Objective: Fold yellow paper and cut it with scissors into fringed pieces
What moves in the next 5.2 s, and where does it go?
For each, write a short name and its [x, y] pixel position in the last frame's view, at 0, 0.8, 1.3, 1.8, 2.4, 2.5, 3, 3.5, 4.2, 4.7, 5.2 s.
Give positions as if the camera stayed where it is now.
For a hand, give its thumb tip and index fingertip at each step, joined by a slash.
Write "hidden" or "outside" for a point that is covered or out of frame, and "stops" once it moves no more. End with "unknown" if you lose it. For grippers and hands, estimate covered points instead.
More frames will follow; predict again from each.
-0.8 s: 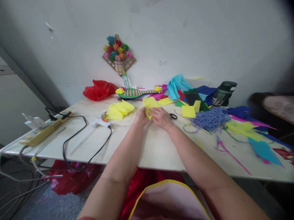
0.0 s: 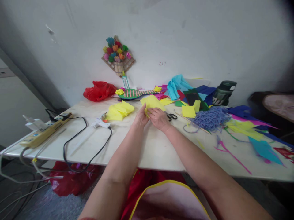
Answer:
yellow paper sheet: [151, 104] [151, 105] [150, 105] [149, 105] [147, 104] [147, 104] [148, 105] [155, 110] [158, 115] [160, 118] [160, 120]
left hand: [146, 105]/[151, 104] [148, 107]/[148, 105] [147, 107]/[148, 104] [144, 106]/[147, 104] [144, 107]/[145, 104] [144, 107]/[145, 104] [145, 106]/[146, 105] [154, 107]/[156, 105] [158, 112]/[160, 110] [154, 114]/[154, 117] [154, 116]/[152, 119]
right hand: [150, 116]/[146, 113] [148, 116]/[146, 113] [148, 116]/[146, 113] [149, 120]/[145, 113] [148, 121]/[143, 112] [147, 121]/[143, 112] [146, 121]/[142, 113] [159, 107]/[161, 99] [161, 107]/[162, 109] [162, 106]/[162, 108] [162, 107]/[164, 110]

